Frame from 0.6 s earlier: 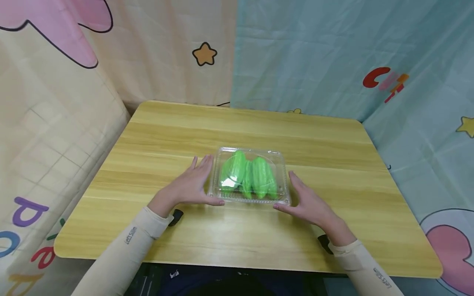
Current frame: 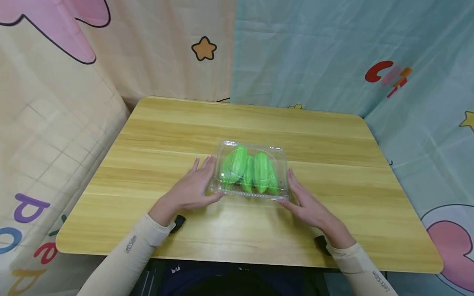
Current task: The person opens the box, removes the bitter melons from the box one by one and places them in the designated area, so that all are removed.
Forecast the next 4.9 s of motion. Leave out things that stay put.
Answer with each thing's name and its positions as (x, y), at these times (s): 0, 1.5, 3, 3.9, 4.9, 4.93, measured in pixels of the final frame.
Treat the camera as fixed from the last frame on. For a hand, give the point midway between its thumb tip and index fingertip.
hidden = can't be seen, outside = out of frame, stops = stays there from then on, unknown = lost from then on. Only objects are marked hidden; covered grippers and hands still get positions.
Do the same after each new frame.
clear plastic clamshell box: (250, 170) (249, 170) (250, 153) stops
left hand: (217, 176) (213, 173) (218, 115) (220, 134) (217, 157) (217, 157)
right hand: (283, 185) (285, 183) (286, 128) (290, 131) (286, 132) (286, 132)

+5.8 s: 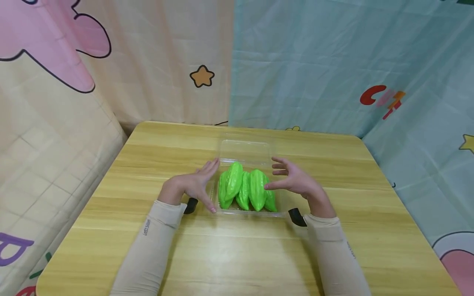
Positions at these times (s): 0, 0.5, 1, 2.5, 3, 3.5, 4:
green bitter melon: (257, 190) (257, 190) (250, 188) (290, 160) (307, 162) (314, 167) (314, 168)
right hand: (268, 172) (259, 179) (247, 184) (290, 158) (307, 160) (313, 166) (315, 165)

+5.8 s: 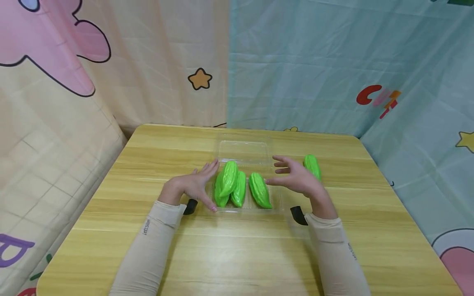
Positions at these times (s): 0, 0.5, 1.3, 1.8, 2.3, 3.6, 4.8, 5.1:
green bitter melon: (259, 190) (259, 190) (257, 188) (257, 187) (268, 170) (312, 158) (327, 170) (326, 171)
right hand: (268, 169) (254, 182) (254, 191) (256, 186) (267, 169) (313, 156) (329, 168) (334, 161)

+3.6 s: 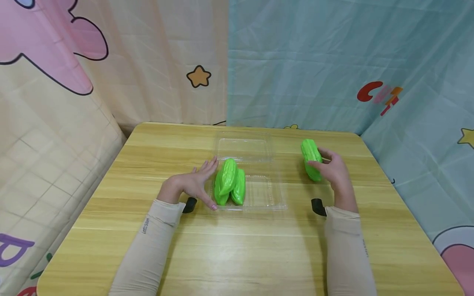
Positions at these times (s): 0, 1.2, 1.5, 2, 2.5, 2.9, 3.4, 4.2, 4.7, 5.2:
green bitter melon: (312, 156) (327, 168) stops
green bitter melon: (239, 187) (239, 187) (239, 187) (239, 187) (239, 187) (239, 187) (239, 187) (239, 187) (243, 185) (249, 177)
right hand: (313, 154) (329, 166) (335, 159) (335, 143) (323, 137) (296, 141) (258, 159) (238, 181) (236, 189) (248, 178)

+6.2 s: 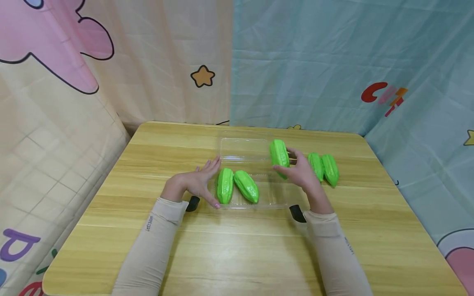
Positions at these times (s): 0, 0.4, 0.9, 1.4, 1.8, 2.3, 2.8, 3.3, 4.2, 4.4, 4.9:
green bitter melon: (280, 157) (292, 162) (299, 167) (302, 169) stops
green bitter melon: (247, 187) (247, 187) (247, 187) (247, 187) (247, 187) (247, 187) (247, 183) (252, 173) (320, 156) (336, 158) (350, 168)
right hand: (280, 157) (292, 161) (300, 167) (293, 150) (273, 157) (246, 178) (245, 185) (249, 175) (317, 153) (336, 157) (351, 168)

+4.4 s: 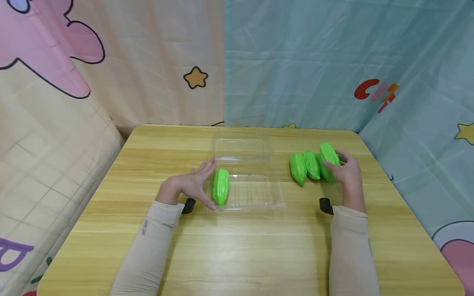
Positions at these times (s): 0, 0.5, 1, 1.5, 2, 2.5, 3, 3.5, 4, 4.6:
green bitter melon: (330, 156) (345, 165) (340, 167) stops
right hand: (331, 155) (346, 165) (348, 163) (346, 143) (297, 142) (250, 163) (223, 187) (224, 188) (224, 187) (227, 184)

